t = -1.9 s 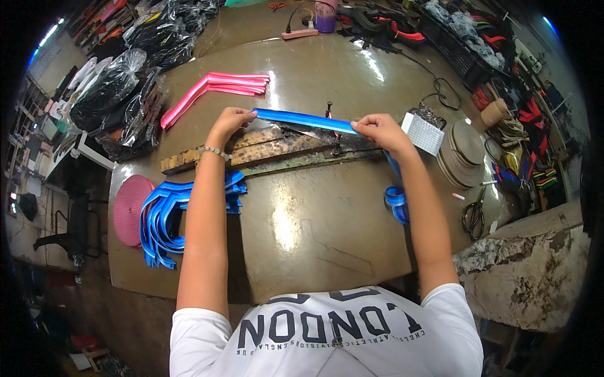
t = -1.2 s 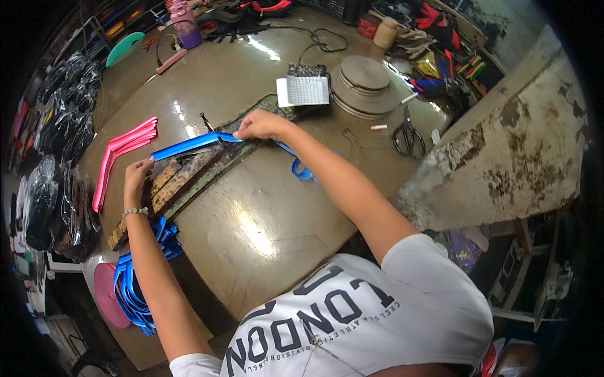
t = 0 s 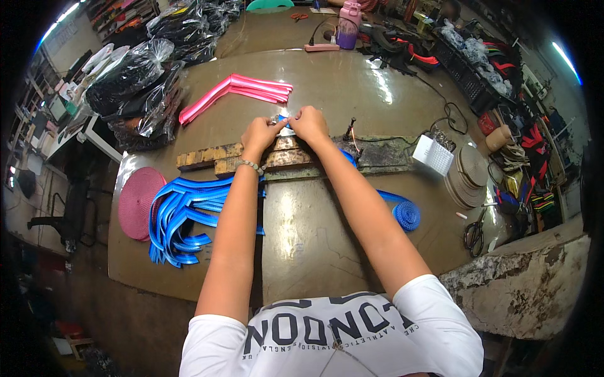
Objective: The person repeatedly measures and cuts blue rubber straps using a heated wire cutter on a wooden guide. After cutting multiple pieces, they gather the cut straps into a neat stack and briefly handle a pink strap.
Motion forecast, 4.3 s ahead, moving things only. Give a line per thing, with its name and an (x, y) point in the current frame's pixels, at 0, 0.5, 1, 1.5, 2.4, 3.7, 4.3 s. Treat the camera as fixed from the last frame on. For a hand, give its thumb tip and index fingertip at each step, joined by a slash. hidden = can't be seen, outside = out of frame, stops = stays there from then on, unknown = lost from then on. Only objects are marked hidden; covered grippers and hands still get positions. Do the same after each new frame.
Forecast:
roll of blue strap: (407, 215) (392, 209) (390, 209) (389, 208) (394, 206) (391, 207) (390, 211)
blue strap piece: hidden hidden hidden hidden (307, 185) (302, 204) (285, 120)
left hand: (285, 121)/(272, 134) (285, 123)/(271, 135) (284, 122)/(272, 133) (283, 122)/(270, 130) (307, 183)/(305, 174) (307, 206)/(303, 195) (289, 120)/(285, 126)
right hand: (289, 120)/(299, 121) (366, 137)/(375, 144) (363, 155)/(368, 160) (362, 155)/(365, 160) (342, 199)/(346, 196) (317, 208)/(317, 202) (376, 158)/(372, 164)

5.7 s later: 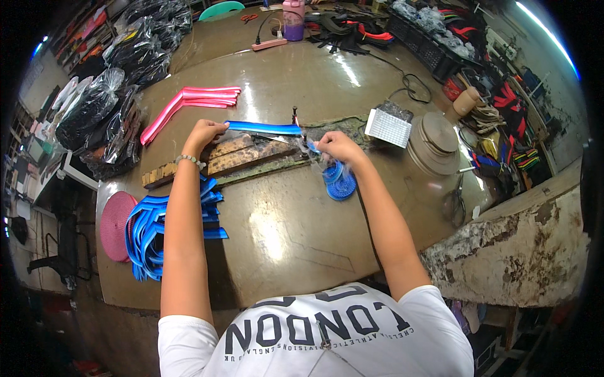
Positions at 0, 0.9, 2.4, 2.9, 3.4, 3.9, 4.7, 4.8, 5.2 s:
roll of blue strap: (341, 185) (399, 195) (361, 188) (361, 189) (396, 197) stops
blue strap piece: hidden hidden hidden hidden (263, 131) (221, 144) (288, 140) (288, 140) (271, 212)
left hand: (229, 125)/(224, 133) (178, 167)/(175, 156) (234, 125)/(224, 139) (234, 125)/(226, 139) (233, 123)/(226, 138) (197, 96)/(210, 101) (291, 131)/(288, 129) (292, 130)/(289, 129) (277, 198)/(273, 192)
right hand: (313, 142)/(320, 147) (316, 157)/(317, 161) (314, 138)/(324, 146) (313, 140)/(324, 147) (324, 128)/(322, 129) (314, 126)/(316, 131) (305, 130)/(306, 134) (306, 128)/(308, 132) (304, 193)/(306, 187)

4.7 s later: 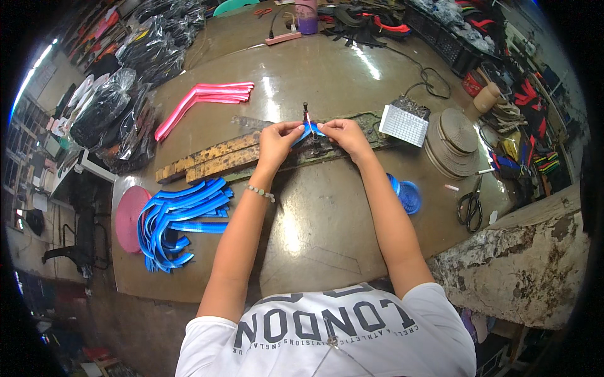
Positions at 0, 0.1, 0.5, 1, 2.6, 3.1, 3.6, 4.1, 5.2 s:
roll of blue strap: (408, 197) (408, 196) (405, 199) (406, 197) (405, 197) (402, 199) (391, 196) (383, 180) (395, 177)
blue strap piece: (300, 137) (300, 136) (281, 209) (286, 207) (285, 200) (276, 191) (228, 116) (238, 118) (224, 112)
left hand: (303, 127)/(300, 125) (303, 126)/(301, 125) (287, 196)/(284, 190) (286, 208)/(283, 202) (282, 200)/(281, 193) (282, 193)/(283, 187) (234, 116)/(234, 118) (244, 118)/(241, 123) (221, 112)/(223, 113)
right hand: (317, 126)/(319, 130) (318, 124)/(321, 128) (314, 191)/(317, 185) (300, 204)/(301, 198) (307, 200)/(305, 190) (294, 193)/(296, 178) (338, 134)/(341, 146) (328, 118)/(332, 124) (391, 134)/(399, 136)

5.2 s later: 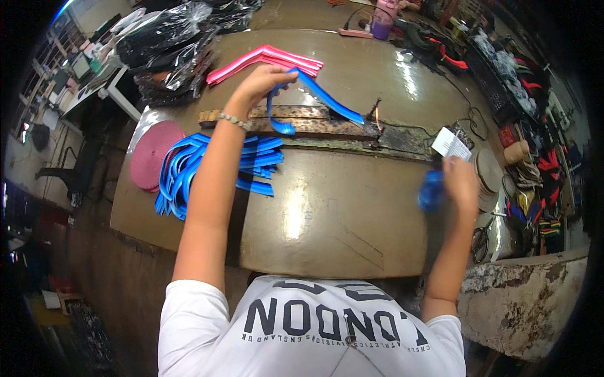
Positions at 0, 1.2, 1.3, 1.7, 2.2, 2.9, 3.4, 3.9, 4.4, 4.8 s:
bundle of blue straps: (189, 162) (200, 158) (201, 154) (208, 152) (203, 150) (195, 150) (212, 163) (255, 181) (266, 171) (261, 143)
left hand: (299, 76)/(298, 78) (196, 161)/(187, 153) (196, 162)/(187, 154) (201, 152)/(191, 141) (188, 146)/(183, 135) (169, 145)/(161, 138) (208, 178)/(194, 171) (251, 201)/(236, 179) (259, 186)/(255, 153) (233, 171)/(229, 139)
right hand: (442, 152)/(446, 157) (221, 159)/(217, 142) (223, 149)/(219, 140) (226, 150)/(222, 136) (223, 147)/(225, 138) (212, 131)/(216, 123) (231, 175)/(239, 159) (267, 197)/(276, 176) (275, 181)/(280, 158) (282, 157)/(286, 133)

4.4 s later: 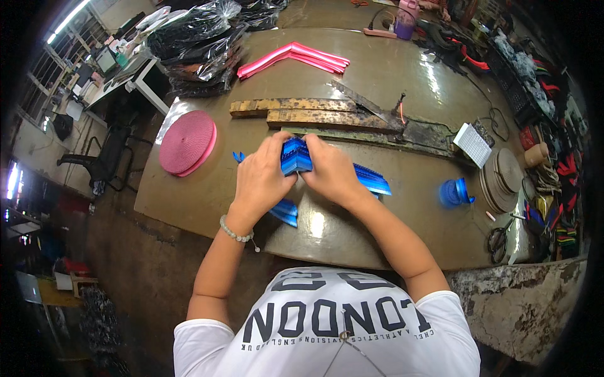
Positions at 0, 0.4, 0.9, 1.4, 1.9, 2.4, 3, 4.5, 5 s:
bundle of blue straps: (295, 156) (292, 129) (293, 131) (307, 152) (308, 146) (314, 145) (310, 169) (327, 171) (313, 165)
left hand: (288, 171)/(286, 139) (263, 156)/(261, 126) (301, 157)/(267, 100) (302, 149)/(307, 117) (303, 156)/(306, 116) (296, 152)/(302, 117) (292, 163)/(294, 140) (302, 173)/(310, 149) (300, 165)/(306, 137)
right hand: (304, 167)/(309, 146) (311, 143)/(315, 122) (315, 135)/(316, 117) (327, 158)/(321, 127) (331, 159)/(325, 117) (325, 174)/(323, 148) (312, 154)/(299, 150) (333, 142)/(329, 155) (307, 190)/(310, 155)

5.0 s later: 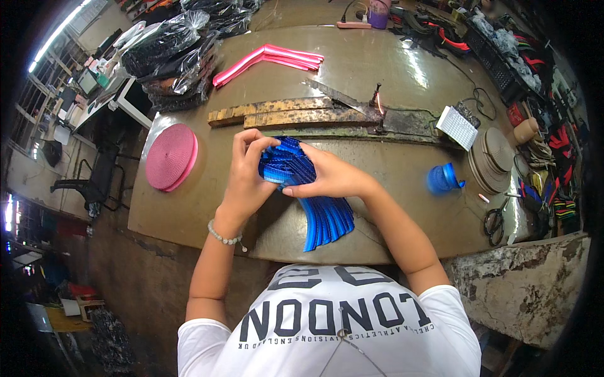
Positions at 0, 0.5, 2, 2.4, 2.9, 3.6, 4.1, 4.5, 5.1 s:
bundle of blue straps: (291, 168) (291, 172) (293, 166) (284, 162) (297, 156) (284, 195) (286, 187) (287, 186) (295, 184)
left hand: (278, 169)/(279, 140) (274, 172)/(281, 147) (282, 175)/(280, 150) (281, 163)/(282, 138) (294, 159)/(293, 129) (302, 173)/(291, 151) (298, 172)/(289, 146) (298, 175)/(288, 145) (305, 173)/(298, 145)
right hand: (287, 193)/(287, 158) (301, 138)/(280, 155) (305, 178)/(303, 135) (298, 164)/(293, 131) (312, 157)/(312, 122) (311, 202)/(302, 182) (317, 179)/(311, 181) (308, 196)/(305, 181) (323, 188)/(317, 183)

